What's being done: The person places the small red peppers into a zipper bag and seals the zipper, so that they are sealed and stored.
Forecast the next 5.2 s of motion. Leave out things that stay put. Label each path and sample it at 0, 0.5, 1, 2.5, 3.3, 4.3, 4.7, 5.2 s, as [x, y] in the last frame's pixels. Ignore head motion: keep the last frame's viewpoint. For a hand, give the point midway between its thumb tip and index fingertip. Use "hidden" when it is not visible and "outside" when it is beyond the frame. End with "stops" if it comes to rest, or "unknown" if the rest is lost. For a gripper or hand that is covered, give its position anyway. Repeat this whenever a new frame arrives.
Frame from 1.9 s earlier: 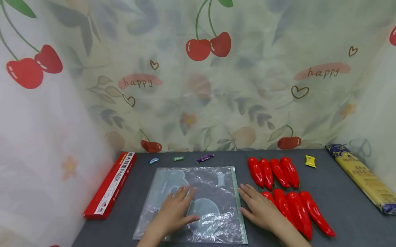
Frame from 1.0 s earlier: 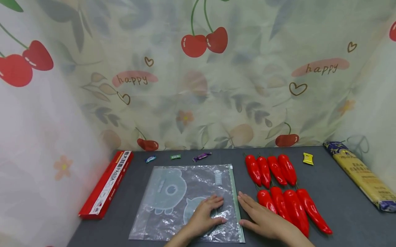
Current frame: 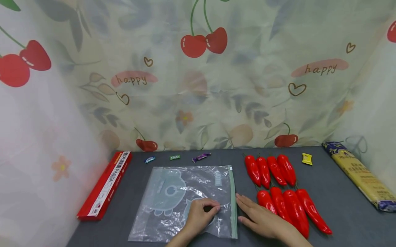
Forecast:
red pepper: [267, 203] [267, 203] [267, 203] [267, 203] [267, 203] [264, 214] [261, 213] [247, 189]
left hand: [220, 203] [220, 205] [220, 204] [212, 195] stops
right hand: [234, 206] [233, 206] [232, 203] [232, 205] [247, 187] [248, 190] [248, 185] [257, 163]

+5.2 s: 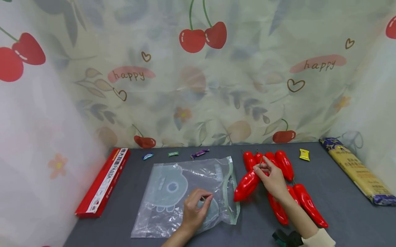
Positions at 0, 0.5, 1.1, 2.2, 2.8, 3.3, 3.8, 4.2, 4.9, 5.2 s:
red pepper: [247, 185] [221, 198] [203, 209] [184, 212] stops
red pepper: [278, 209] [278, 209] [278, 209] [278, 209] [278, 209] [277, 205] [266, 204] [261, 207] [257, 210] [254, 195]
right hand: [255, 159] [238, 176] [225, 185] [235, 184] [266, 177] [268, 178] [263, 180] [261, 182] [255, 185] [259, 175]

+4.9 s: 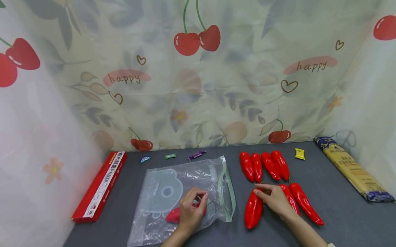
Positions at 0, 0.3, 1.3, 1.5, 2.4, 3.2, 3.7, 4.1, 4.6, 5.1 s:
red pepper: [254, 209] [250, 194] [225, 198] [224, 200] [202, 210] [198, 215] stops
red pepper: [290, 200] [290, 200] [290, 200] [290, 200] [290, 200] [290, 200] [290, 200] [290, 200] [284, 210] [281, 214]
right hand: [252, 185] [256, 175] [241, 177] [242, 178] [224, 191] [236, 184] [268, 173] [277, 175] [269, 181] [265, 186]

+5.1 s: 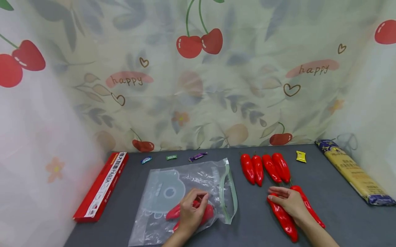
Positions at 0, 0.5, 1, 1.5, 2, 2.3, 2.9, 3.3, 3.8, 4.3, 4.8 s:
red pepper: [282, 217] [273, 210] [244, 188] [229, 194] [210, 199] stops
red pepper: [309, 207] [309, 207] [309, 207] [309, 207] [309, 207] [309, 207] [309, 207] [309, 207] [309, 207] [306, 209] [301, 212]
right hand: [266, 189] [267, 183] [255, 173] [239, 179] [224, 194] [226, 193] [252, 180] [282, 175] [294, 178] [289, 184] [289, 184]

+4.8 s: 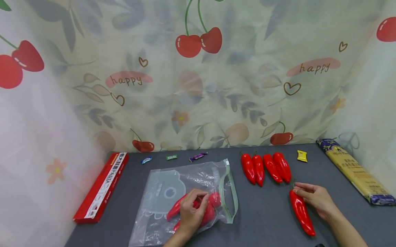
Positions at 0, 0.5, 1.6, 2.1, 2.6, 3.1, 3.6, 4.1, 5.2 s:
red pepper: [302, 213] [278, 200] [230, 195] [224, 198] [214, 198] [197, 204] [191, 206] stops
red pepper: [248, 169] [248, 169] [248, 169] [248, 169] [248, 169] [248, 169] [248, 169] [248, 169] [238, 172]
right hand: [290, 184] [279, 180] [244, 178] [244, 177] [236, 183] [223, 197] [237, 179] [244, 160] [238, 156]

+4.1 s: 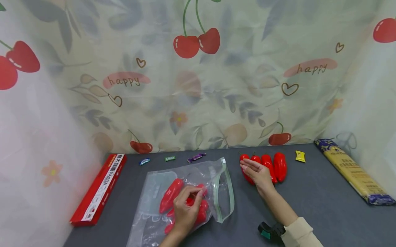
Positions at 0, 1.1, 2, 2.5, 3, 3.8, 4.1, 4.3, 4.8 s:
red pepper: [246, 170] [237, 173] [242, 170] [229, 187] [222, 195] [196, 199] [192, 200] stops
right hand: [242, 161] [237, 156] [243, 152] [239, 166] [239, 173] [217, 189] [219, 186] [224, 181] [251, 154]

